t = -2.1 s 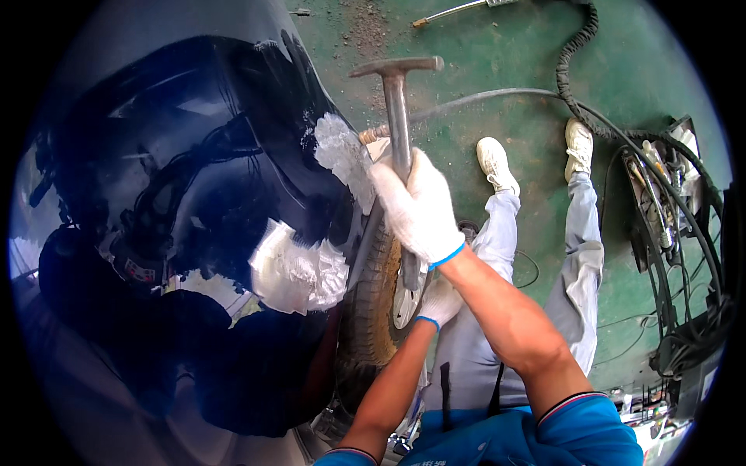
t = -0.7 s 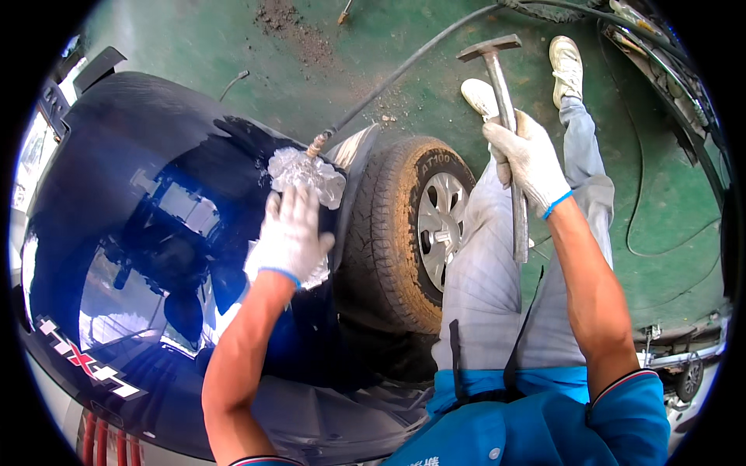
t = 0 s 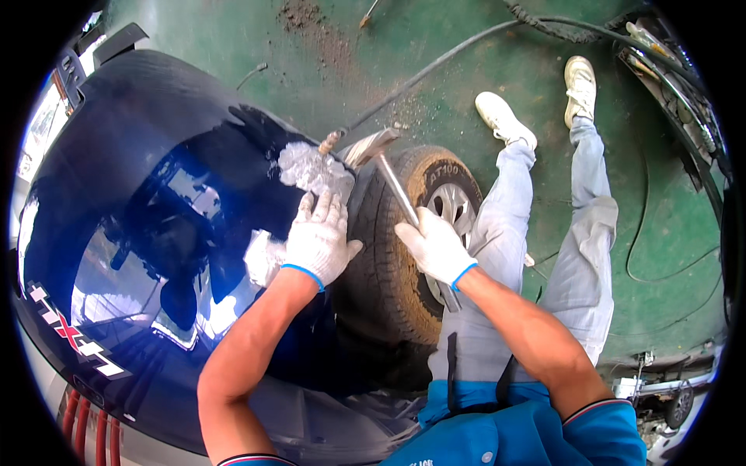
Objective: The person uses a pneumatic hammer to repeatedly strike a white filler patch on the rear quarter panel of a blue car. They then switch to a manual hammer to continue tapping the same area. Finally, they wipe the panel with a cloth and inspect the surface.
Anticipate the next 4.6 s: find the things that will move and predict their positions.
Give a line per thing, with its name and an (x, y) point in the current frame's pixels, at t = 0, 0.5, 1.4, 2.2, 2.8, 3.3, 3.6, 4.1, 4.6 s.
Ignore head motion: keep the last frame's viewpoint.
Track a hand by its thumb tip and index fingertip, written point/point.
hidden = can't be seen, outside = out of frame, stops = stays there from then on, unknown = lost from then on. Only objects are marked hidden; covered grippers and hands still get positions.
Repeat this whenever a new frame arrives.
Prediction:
metal body hammer: (408, 212) (388, 221) (571, 113) (675, 145) (682, 205) (652, 245) (664, 224) (677, 225) (668, 224)
left hand: (355, 244)/(340, 203) (357, 243)/(341, 204) (171, 329)/(129, 328) (144, 348)/(128, 347) (386, 406)/(357, 412) (348, 412)/(313, 423) (314, 408)/(277, 415) (217, 386)/(183, 397) (249, 393)/(211, 398)
right hand: (400, 226)/(415, 229) (378, 233)/(393, 235) (558, 118)/(567, 132) (673, 168)/(684, 186) (673, 221)/(677, 241) (647, 265)/(648, 266) (657, 255)/(660, 249) (672, 253)/(675, 254) (664, 246)/(668, 249)

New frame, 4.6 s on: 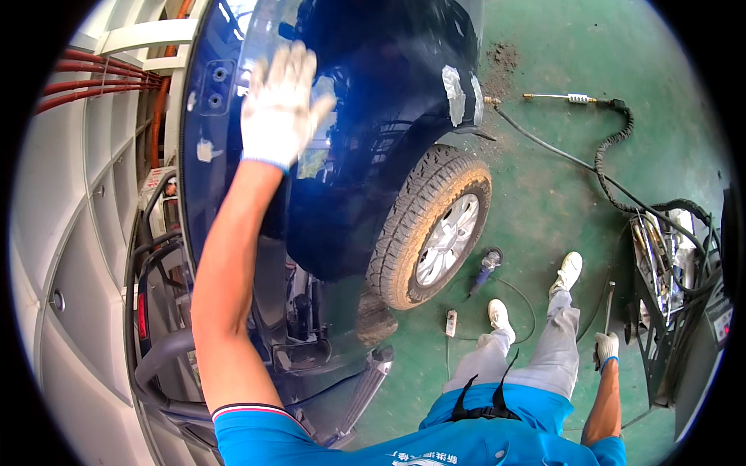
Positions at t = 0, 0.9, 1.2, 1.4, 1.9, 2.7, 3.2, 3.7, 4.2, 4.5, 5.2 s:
metal body hammer: (607, 319) (570, 373) (557, 388) (548, 397) (533, 390) (482, 381) (497, 373) (488, 376) (475, 383) stops
left hand: (326, 94)/(311, 50) (320, 338)/(290, 326) (325, 336)/(296, 323) (320, 350)/(295, 337) (313, 343)/(285, 337) (312, 351)/(279, 348) (318, 351)/(292, 341) (323, 354)/(299, 345) (324, 355)/(299, 345) (323, 356)/(297, 347) (331, 358)/(313, 349)
right hand: (598, 334)/(599, 340) (539, 385)/(531, 390) (554, 414)/(557, 416) (534, 420)/(534, 427) (522, 404)/(522, 410) (473, 395)/(477, 398) (487, 387)/(489, 389) (482, 389)/(485, 394) (468, 395)/(471, 402) stops

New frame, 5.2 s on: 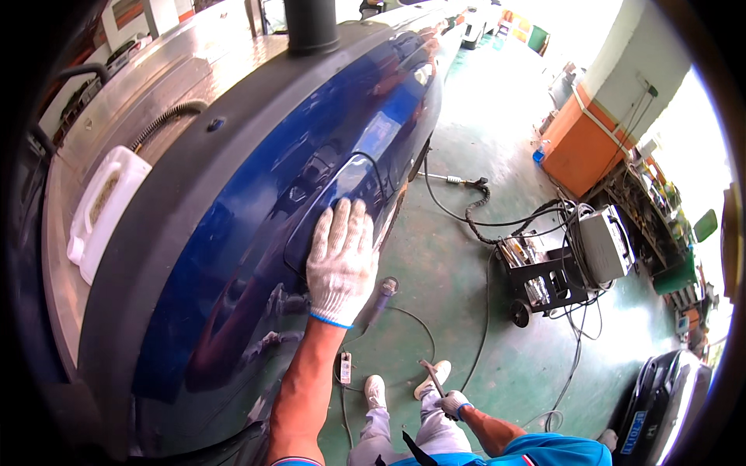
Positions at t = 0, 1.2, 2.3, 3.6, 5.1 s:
metal body hammer: (438, 384) (447, 384) hidden hidden (498, 414)
left hand: (373, 252)/(366, 218) (157, 318)/(109, 298) (142, 307)/(102, 287) (135, 304)/(103, 289) (190, 307)/(147, 283)

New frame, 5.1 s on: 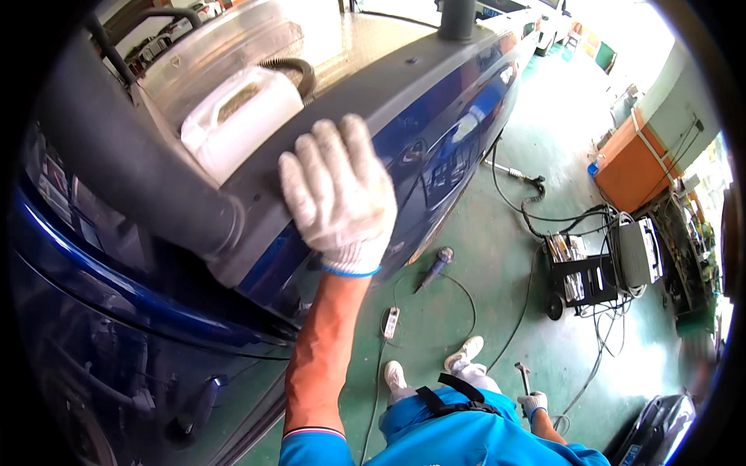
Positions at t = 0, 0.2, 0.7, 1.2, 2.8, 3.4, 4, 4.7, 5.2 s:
metal body hammer: (526, 384) (537, 407) (535, 372) (523, 397) (508, 411) (479, 399) (474, 439) (466, 449) (481, 435)
left hand: (366, 156)/(350, 123) (365, 154)/(358, 124) (384, 159)/(366, 120) (379, 153)/(372, 116) (406, 308)/(402, 284) (336, 441)/(334, 442) (356, 436)/(355, 434) (355, 430)/(351, 428) (365, 433)/(362, 431)
right hand: (520, 398)/(523, 399) (528, 421)/(532, 423) (528, 388)/(534, 388) (516, 411)/(523, 412) (501, 426)/(505, 428) (474, 411)/(482, 410) (469, 450)/(475, 450) (458, 457)/(464, 461) (475, 445)/(481, 446)

